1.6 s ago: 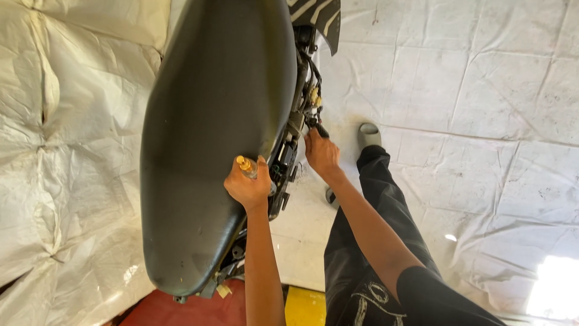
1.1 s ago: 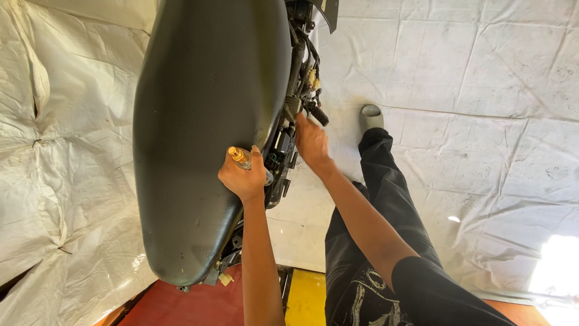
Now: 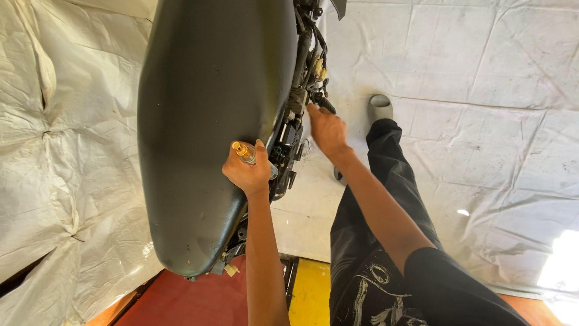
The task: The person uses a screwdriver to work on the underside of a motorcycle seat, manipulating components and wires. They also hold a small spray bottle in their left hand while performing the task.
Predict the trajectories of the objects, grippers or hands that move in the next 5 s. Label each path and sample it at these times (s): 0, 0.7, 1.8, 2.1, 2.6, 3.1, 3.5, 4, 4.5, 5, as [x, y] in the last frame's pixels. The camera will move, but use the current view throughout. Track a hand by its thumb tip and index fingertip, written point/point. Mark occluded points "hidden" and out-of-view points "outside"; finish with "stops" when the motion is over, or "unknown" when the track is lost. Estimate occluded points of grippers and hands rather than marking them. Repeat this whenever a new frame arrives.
clear spray bottle with gold nozzle: [253, 159] [252, 158] [259, 163] [259, 165] [260, 166] [249, 178] [248, 175] stops
toothbrush with dark bristles: [306, 104] [308, 100] [310, 101] [306, 105] [305, 122] [306, 114] [302, 122] [304, 112] [303, 109] [299, 119]
left hand: [260, 141]/[255, 156] [258, 140]/[254, 155] [259, 143]/[256, 157] [258, 147]/[257, 163] [264, 152]/[259, 167] [259, 164]/[254, 171] [261, 164]/[255, 171] [260, 162]/[252, 169] stops
right hand: [315, 115]/[310, 113] [323, 107]/[318, 108] [321, 105]/[318, 105] [316, 112]/[315, 113] [315, 131]/[314, 133] [311, 125]/[311, 125] [307, 132]/[306, 131] [307, 124]/[307, 123] [309, 120]/[308, 119] [305, 129]/[302, 129]

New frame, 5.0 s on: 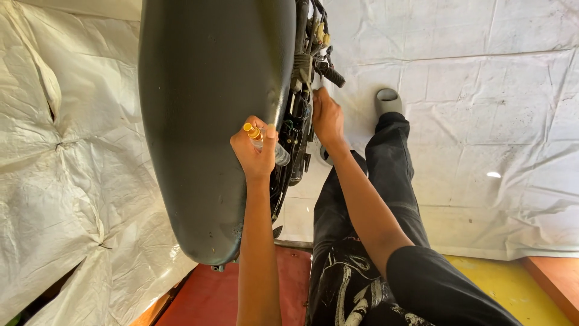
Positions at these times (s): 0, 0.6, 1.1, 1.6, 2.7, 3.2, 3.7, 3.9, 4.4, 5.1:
clear spray bottle with gold nozzle: [267, 144] [329, 143] [326, 134] [294, 143] [261, 133] stops
toothbrush with dark bristles: [309, 88] [365, 115] [406, 100] [317, 77] [315, 87] [315, 76] [316, 58] [311, 54] [319, 57] [317, 93]
left hand: [277, 125]/[271, 138] [307, 120]/[330, 131] [303, 96]/[327, 110] [291, 121]/[291, 127] [248, 112]/[253, 133] [248, 112]/[256, 131] [251, 112]/[257, 131] [252, 111]/[258, 130] [247, 114]/[259, 134] [250, 110]/[259, 128]
right hand: [318, 97]/[314, 99] [371, 123]/[369, 123] [413, 103]/[407, 101] [333, 80]/[330, 82] [321, 97]/[317, 93] [323, 86]/[319, 82] [330, 58]/[324, 62] [325, 54]/[319, 57] [336, 65]/[327, 64] [323, 98]/[320, 99]

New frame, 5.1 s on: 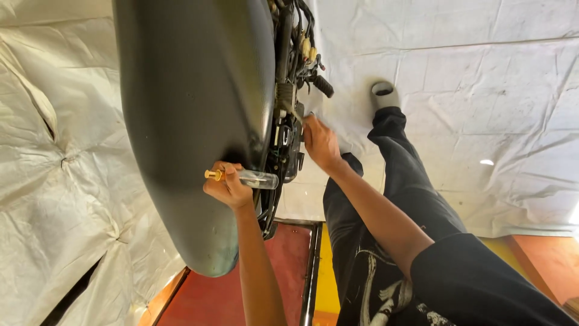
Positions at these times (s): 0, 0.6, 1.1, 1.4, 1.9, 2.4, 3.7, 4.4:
toothbrush with dark bristles: [299, 118] [294, 117] [278, 104] [277, 101] [278, 103] [282, 121] [285, 142] [278, 144]
right hand: [305, 123]/[302, 124] [302, 126]/[301, 128] [286, 113]/[289, 107] [282, 108]/[286, 106] [285, 112]/[288, 107] [292, 131]/[291, 129] [293, 153]/[291, 155] [282, 160]/[285, 159]

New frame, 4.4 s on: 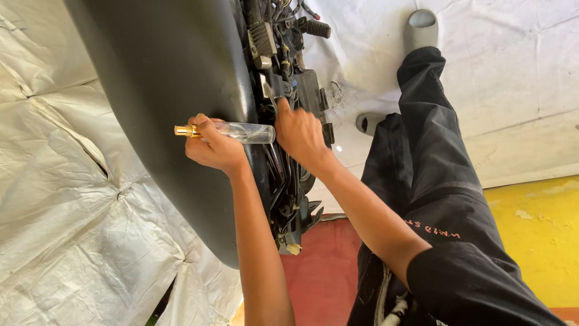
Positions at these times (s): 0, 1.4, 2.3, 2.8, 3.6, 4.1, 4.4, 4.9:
toothbrush with dark bristles: [272, 101] [270, 100] [272, 100] [273, 102] [292, 95] [293, 97] [295, 97] [291, 104]
right hand: [283, 117]/[286, 116] [277, 113]/[281, 121] [275, 115]/[275, 124] [279, 116]/[282, 126] [301, 106]/[296, 115] [302, 108]/[294, 116] [305, 105]/[297, 116] [301, 115]/[296, 125]

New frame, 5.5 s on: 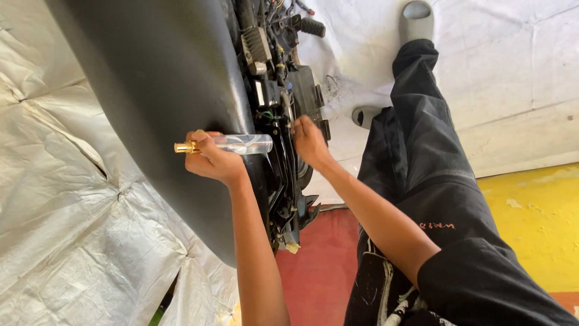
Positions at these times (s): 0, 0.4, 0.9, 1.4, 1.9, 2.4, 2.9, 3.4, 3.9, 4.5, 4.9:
clear spray bottle with gold nozzle: [226, 145] [226, 145] [226, 144] [226, 143] [227, 143] [225, 143] [226, 145] [225, 144] [219, 147] [231, 154] [316, 246]
toothbrush with dark bristles: [289, 113] [291, 105] [293, 109] [292, 113] [289, 102] [293, 93] [291, 105] [291, 101] [296, 110] [318, 118] [502, 86]
left hand: [202, 132]/[221, 142] [202, 132]/[221, 141] [201, 130]/[220, 142] [202, 128]/[219, 139] [205, 129]/[220, 140] [202, 129]/[219, 140] [203, 134]/[220, 145] [200, 133]/[221, 145] [197, 134]/[220, 146] [209, 139]/[219, 153] [280, 239]/[305, 233]
right hand: [298, 118]/[294, 130] [296, 113]/[288, 120] [296, 122]/[288, 127] [298, 125]/[289, 130] [297, 110]/[289, 120] [304, 96]/[302, 107] [297, 112]/[293, 126] [298, 109]/[296, 122] [304, 115]/[300, 128] [327, 118]/[333, 131] [515, 95]/[505, 99]

